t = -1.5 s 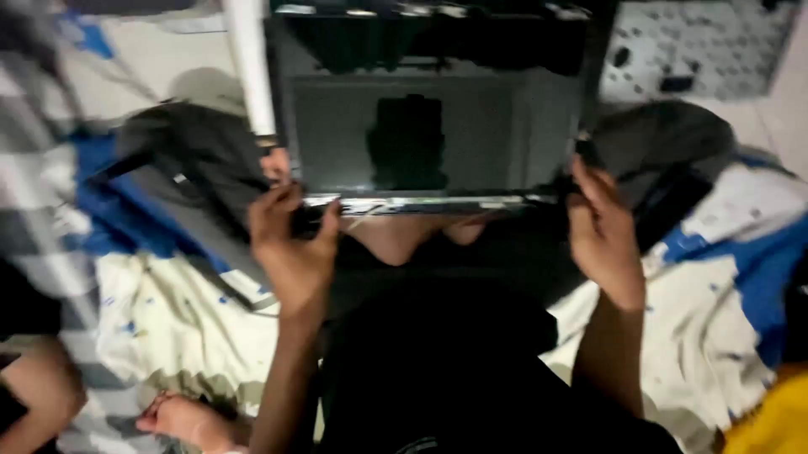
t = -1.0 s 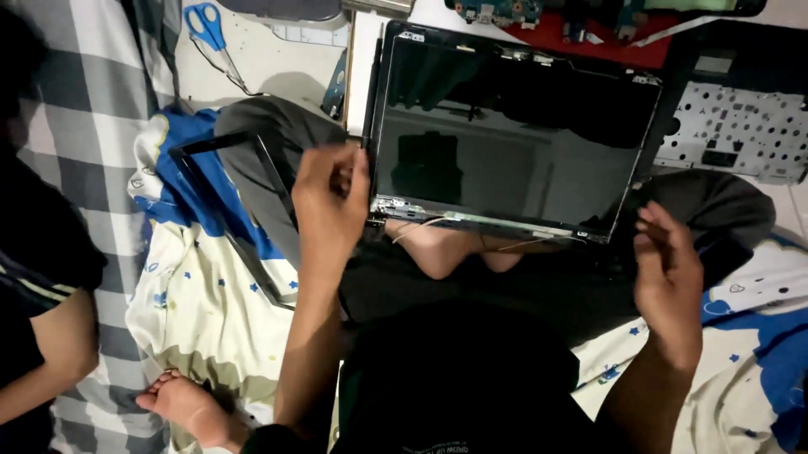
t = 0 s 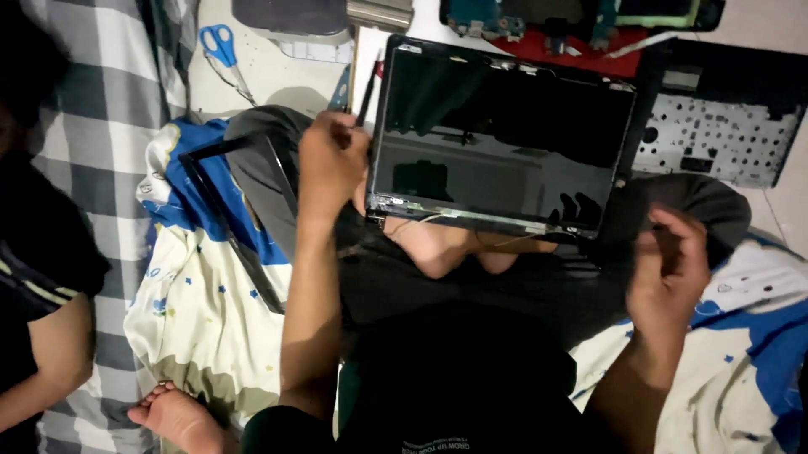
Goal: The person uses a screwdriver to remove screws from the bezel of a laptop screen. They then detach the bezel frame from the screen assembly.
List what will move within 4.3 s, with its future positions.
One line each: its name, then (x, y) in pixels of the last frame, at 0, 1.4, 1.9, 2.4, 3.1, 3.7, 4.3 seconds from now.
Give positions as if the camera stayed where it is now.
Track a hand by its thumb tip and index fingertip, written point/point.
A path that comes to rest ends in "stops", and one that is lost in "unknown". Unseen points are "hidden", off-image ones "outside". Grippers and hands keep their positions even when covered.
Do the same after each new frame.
black precision screwdriver: (367, 96) (574, 259) (573, 241) (573, 242) (589, 292) (592, 315) (552, 304)
right hand: (648, 232)/(655, 215) (554, 242)/(546, 230) (557, 232)/(547, 226) (558, 234)/(546, 225) (571, 283)/(556, 273) (571, 303)/(563, 295) (529, 292)/(516, 284)

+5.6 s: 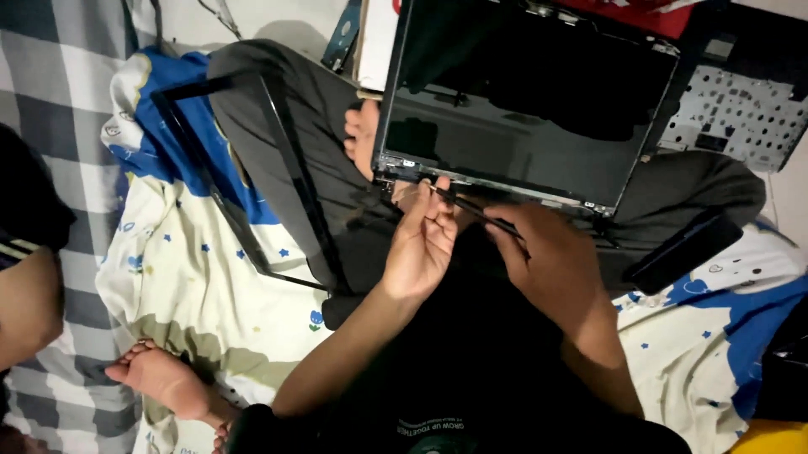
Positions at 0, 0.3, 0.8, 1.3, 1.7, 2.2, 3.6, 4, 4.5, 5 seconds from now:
black precision screwdriver: (486, 216) (477, 212) (464, 201) (453, 194) (451, 190) (454, 189) (530, 256) (533, 264) (517, 261) (517, 255)
left hand: (427, 188)/(434, 181) (424, 188)/(430, 179) (420, 179)/(424, 172) (419, 171)/(423, 168) (420, 172)/(425, 167) (421, 176)/(427, 170) (434, 241)/(439, 228) (436, 245)/(442, 236) (431, 239)/(437, 226) (437, 239)/(442, 225)
right hand: (490, 228)/(488, 207) (483, 227)/(482, 203) (467, 211)/(468, 198) (451, 205)/(456, 195) (439, 194)/(457, 201) (442, 194)/(452, 188) (550, 268)/(549, 251) (553, 271)/(548, 256) (527, 270)/(531, 251) (527, 263)/(529, 248)

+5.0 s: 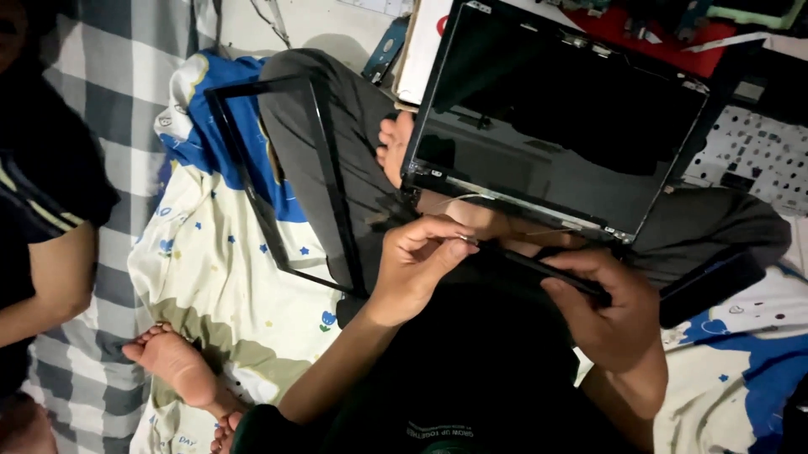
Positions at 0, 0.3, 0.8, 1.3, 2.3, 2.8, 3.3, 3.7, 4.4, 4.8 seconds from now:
black precision screwdriver: (540, 269) (536, 265) (522, 223) (494, 181) (470, 173) (449, 170) (464, 172) stops
left hand: (464, 245)/(470, 233) (471, 246)/(478, 232) (460, 219)/(465, 204) (435, 206)/(441, 205) (433, 198)/(436, 205) (418, 203)/(436, 204) (475, 179)/(475, 159) (474, 193)/(473, 182) (460, 185)/(469, 175) (457, 186)/(466, 176)
right hand: (548, 279)/(552, 264) (551, 276)/(553, 263) (541, 224)/(542, 217) (503, 181)/(506, 176) (471, 171)/(474, 161) (441, 175)/(456, 166) (453, 169)/(453, 167) (443, 174)/(446, 179) (442, 172)/(453, 182) (444, 172)/(458, 180)

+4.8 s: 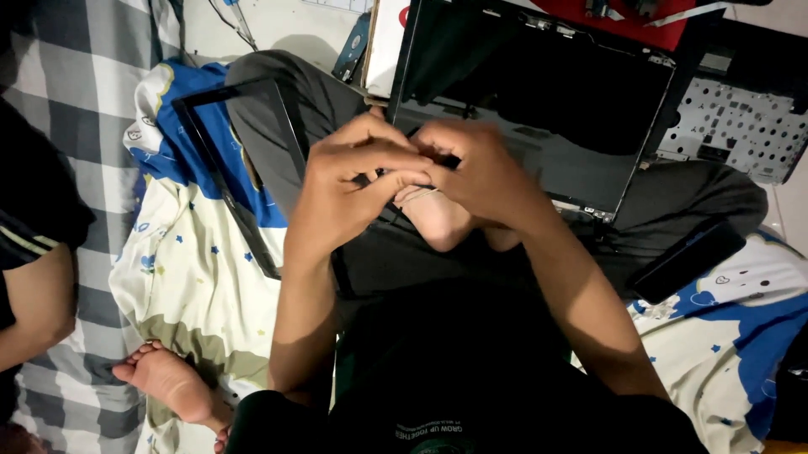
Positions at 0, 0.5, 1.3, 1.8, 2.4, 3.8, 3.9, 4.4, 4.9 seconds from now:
black precision screwdriver: (436, 160) (429, 175) hidden hidden hidden hidden hidden (542, 171) (530, 229)
left hand: (421, 174)/(429, 164) (392, 159)/(395, 142) (396, 156)/(379, 157) (387, 165)/(376, 161) (393, 155)/(375, 163) (393, 156)/(375, 163) (391, 156)/(374, 163) (334, 76)/(344, 82) outside
right hand: (413, 162)/(427, 170) (426, 176)/(417, 172) (400, 172)/(428, 185) (390, 175)/(414, 183) (400, 184)/(418, 179) (381, 202)/(400, 191) (386, 201)/(404, 189) (554, 195)/(548, 183) (534, 243)/(530, 232)

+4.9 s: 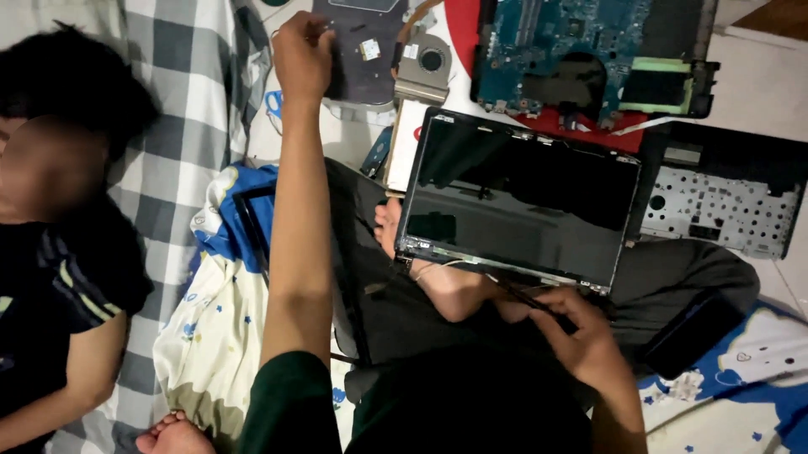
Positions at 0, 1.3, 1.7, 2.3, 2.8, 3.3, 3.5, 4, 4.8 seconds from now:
black precision screwdriver: (530, 300) (537, 320) (539, 322) (534, 338) (541, 339) (547, 328) (545, 328) (547, 324) (683, 305)
left hand: (326, 34)/(326, 26) (476, 268)/(481, 264) (476, 277)/(480, 273) (480, 300)/(487, 296) (495, 306)/(502, 299) (491, 298)/(495, 290) (483, 294)/(490, 288) (482, 296)/(489, 290) (544, 323)/(551, 309)
right hand: (535, 313)/(531, 303) (539, 327)/(534, 301) (541, 336)/(536, 311) (532, 342)/(529, 323) (540, 346)/(539, 333) (561, 344)/(548, 323) (559, 342)/(548, 324) (559, 330)/(554, 320) (695, 304)/(684, 301)

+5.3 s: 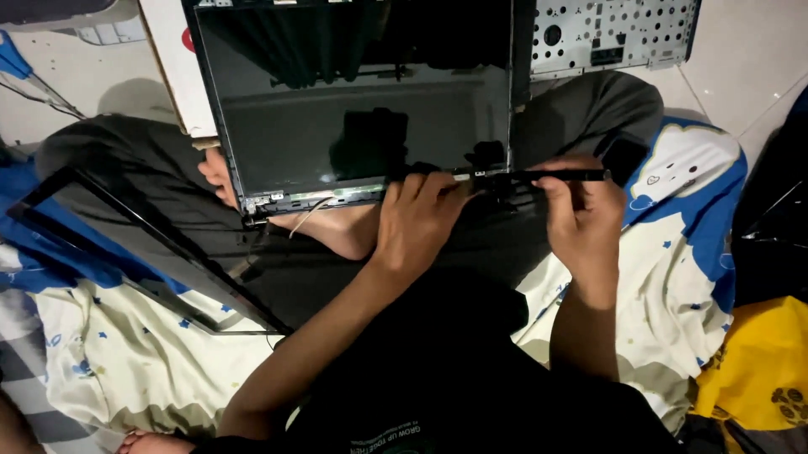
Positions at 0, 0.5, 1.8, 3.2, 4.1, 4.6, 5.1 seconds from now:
black precision screwdriver: (550, 175) (539, 174) (536, 180) (537, 178) (521, 179) (507, 177) (494, 181)
left hand: (470, 197)/(461, 193) (467, 230)/(469, 219) (551, 166)/(555, 178) (547, 188)/(577, 194) (525, 186)/(552, 153) (461, 175)/(478, 199) (477, 184)/(487, 186)
right hand: (549, 169)/(545, 168) (544, 166)/(540, 166) (526, 160)/(530, 183) (529, 170)/(528, 164) (524, 178)/(521, 171) (550, 183)/(519, 182) (503, 194)/(519, 203)

